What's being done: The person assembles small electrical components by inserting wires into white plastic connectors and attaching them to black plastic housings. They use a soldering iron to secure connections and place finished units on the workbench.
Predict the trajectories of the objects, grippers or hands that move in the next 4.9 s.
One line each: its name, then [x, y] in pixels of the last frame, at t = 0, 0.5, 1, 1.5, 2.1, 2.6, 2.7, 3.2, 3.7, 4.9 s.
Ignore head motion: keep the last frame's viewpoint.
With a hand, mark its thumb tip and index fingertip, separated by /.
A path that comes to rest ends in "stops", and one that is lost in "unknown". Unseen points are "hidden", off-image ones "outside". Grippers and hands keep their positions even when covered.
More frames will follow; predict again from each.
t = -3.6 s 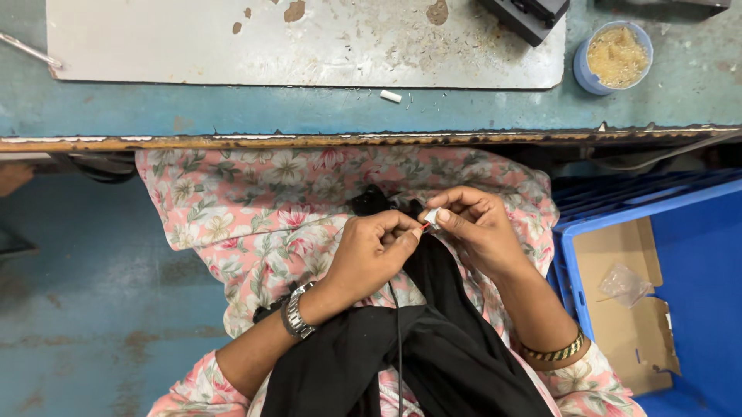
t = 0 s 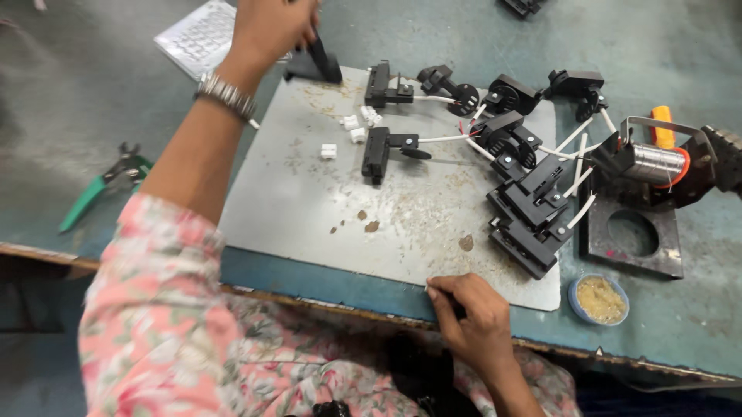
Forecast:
black plastic housing with white cable: [314, 65] hidden hidden hidden [394, 371] [397, 381] [400, 383] [401, 376] [401, 379] [376, 393]
left hand: outside/[315, 11] [428, 306]/[428, 298] [423, 322]/[422, 314] [430, 337]/[431, 320] [402, 370]/[398, 366] [403, 370]/[401, 368] [401, 373]/[396, 373] [397, 361]/[397, 366] [390, 343]/[396, 349] [370, 348]/[369, 356]
right hand: [434, 290]/[435, 284] [447, 296]/[449, 277] [472, 290]/[478, 296] [452, 306]/[460, 309] [418, 348]/[423, 349] [416, 358]/[419, 358] [414, 360]/[418, 361] [412, 351]/[413, 354] [411, 348]/[418, 347] [367, 185]/[361, 163]

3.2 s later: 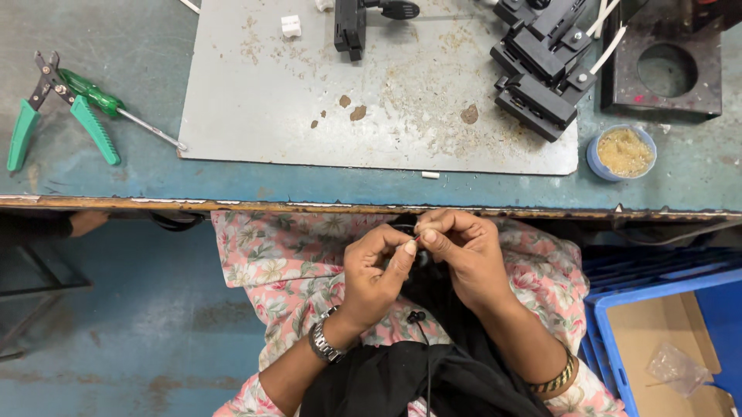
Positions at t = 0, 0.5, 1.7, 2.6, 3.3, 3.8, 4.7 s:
black plastic housing with white cable: [417, 259] [418, 262] [395, 278] [423, 299] [454, 287] [459, 296] [452, 284]
white plastic connector: [290, 25] [290, 25] hidden [484, 238] [473, 261] [476, 264] [464, 257]
left hand: [412, 246]/[413, 251] [403, 232]/[409, 237] [383, 238]/[383, 245] [429, 253]/[426, 253] [444, 270]/[438, 270] [453, 278]/[441, 274] [446, 266]/[437, 269]
right hand: [426, 235]/[427, 239] [425, 232]/[432, 229] [352, 58]/[339, 28] [492, 243]/[489, 211] [471, 269]/[466, 230] [468, 272]/[480, 241] [461, 265]/[463, 248]

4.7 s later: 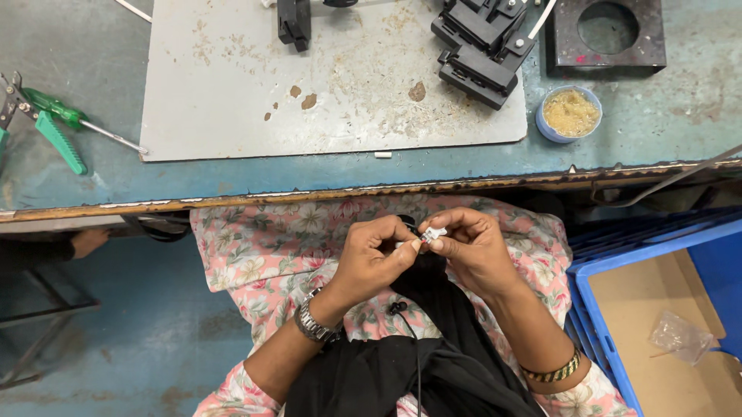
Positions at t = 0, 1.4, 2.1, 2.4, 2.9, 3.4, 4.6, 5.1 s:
black plastic housing with white cable: [424, 262] [411, 272] [416, 273] [418, 275] [422, 270] [421, 266] hidden hidden
white plastic connector: [434, 234] [414, 245] [417, 242] [418, 241] [424, 234] [419, 232] hidden hidden
left hand: [416, 244]/[409, 248] [400, 247]/[401, 251] [403, 250]/[398, 250] [408, 253]/[403, 252] [408, 250]/[407, 247] [409, 246]/[408, 245] outside unknown
right hand: [435, 244]/[436, 227] [415, 252]/[426, 248] [420, 248]/[432, 238] [416, 248]/[430, 245] [426, 240]/[430, 219] [421, 239]/[433, 229] [395, 170]/[401, 162] [394, 164]/[399, 154]

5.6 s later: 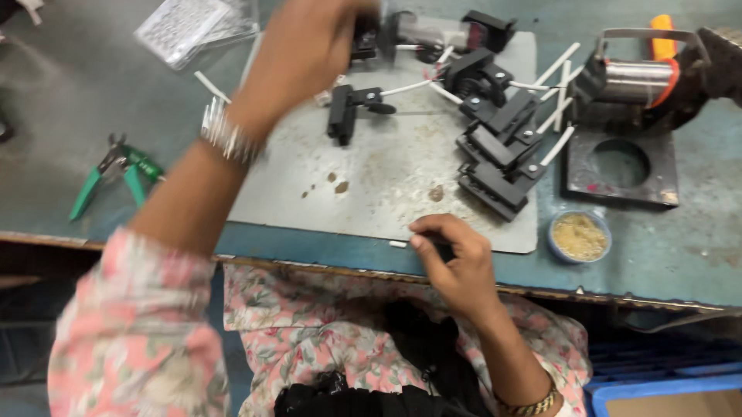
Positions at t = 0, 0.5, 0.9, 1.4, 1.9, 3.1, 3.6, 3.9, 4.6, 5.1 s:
black plastic housing with white cable: [369, 35] [362, 217] [332, 224] [352, 220] [348, 214] [290, 246] [301, 236] [303, 236] [309, 235] [341, 247]
left hand: [332, 66]/[351, 52] [335, 231]/[348, 204] [355, 268]/[353, 231] [380, 268]/[389, 256] [371, 263]/[369, 261] [320, 263]/[314, 264] [341, 269]/[337, 271] [345, 263]/[342, 266] [346, 267]/[344, 266] [372, 300]/[372, 295]
right hand: [417, 238]/[420, 227] [434, 253]/[440, 243] [403, 251]/[406, 244] [422, 252]/[427, 250] [402, 251]/[401, 250] [374, 59]/[368, 51] [358, 84]/[352, 76] [370, 92]/[355, 80] [343, 124]/[330, 99] [442, 281]/[435, 261]

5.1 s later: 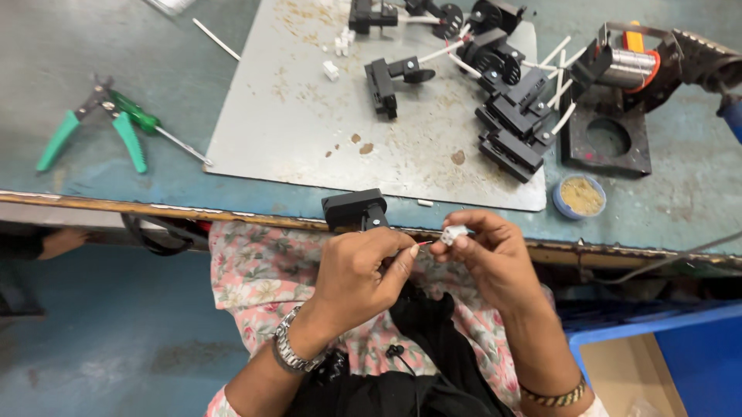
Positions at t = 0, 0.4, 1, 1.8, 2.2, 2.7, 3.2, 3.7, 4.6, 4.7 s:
black plastic housing with white cable: [357, 211] [365, 210] [365, 210] [367, 208] [369, 209] [371, 203] stops
white plastic connector: [454, 235] [446, 247] [447, 247] [446, 246] [439, 246] [436, 251] [428, 252] [423, 235] [434, 240] [436, 242]
left hand: [411, 249]/[409, 247] [423, 258]/[418, 254] [426, 262]/[416, 261] [429, 262]/[416, 265] [426, 262]/[419, 263] [423, 264]/[414, 262] [420, 260]/[408, 255] [420, 257]/[407, 251] [421, 260]/[415, 250] [421, 261]/[415, 252]
right hand: [459, 239]/[451, 222] [449, 257]/[445, 236] [445, 257]/[458, 238] [446, 254]/[466, 247] [438, 256]/[454, 252] [440, 257]/[437, 240] [439, 250]/[432, 241] [435, 236]/[431, 227] [435, 250]/[436, 231] [437, 251]/[439, 233]

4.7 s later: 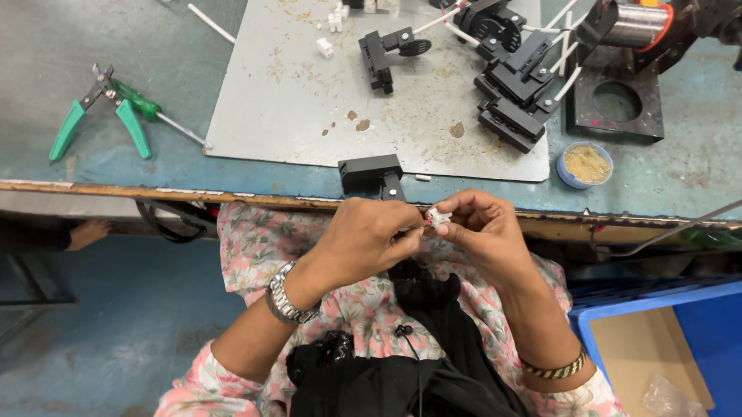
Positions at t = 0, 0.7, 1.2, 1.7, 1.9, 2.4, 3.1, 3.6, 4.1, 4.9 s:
white plastic connector: [438, 218] [477, 182] [471, 192] [465, 196] [452, 207] [440, 217] [440, 219] [441, 223] [451, 219] [452, 220]
left hand: [421, 234]/[415, 226] [451, 202]/[442, 193] [444, 216]/[441, 202] [440, 221]/[436, 207] [427, 229]/[423, 220] [417, 235]/[412, 227] [422, 238]/[413, 231] [422, 236]/[419, 226] [432, 228]/[430, 224] [443, 220]/[438, 215]
right hand: [439, 227]/[441, 208] [482, 193]/[489, 184] [477, 201]/[483, 188] [464, 210]/[474, 191] [449, 218]/[463, 195] [440, 226]/[448, 195] [436, 231]/[457, 220] [438, 235]/[447, 218] [449, 230]/[467, 206] [459, 227]/[461, 210]

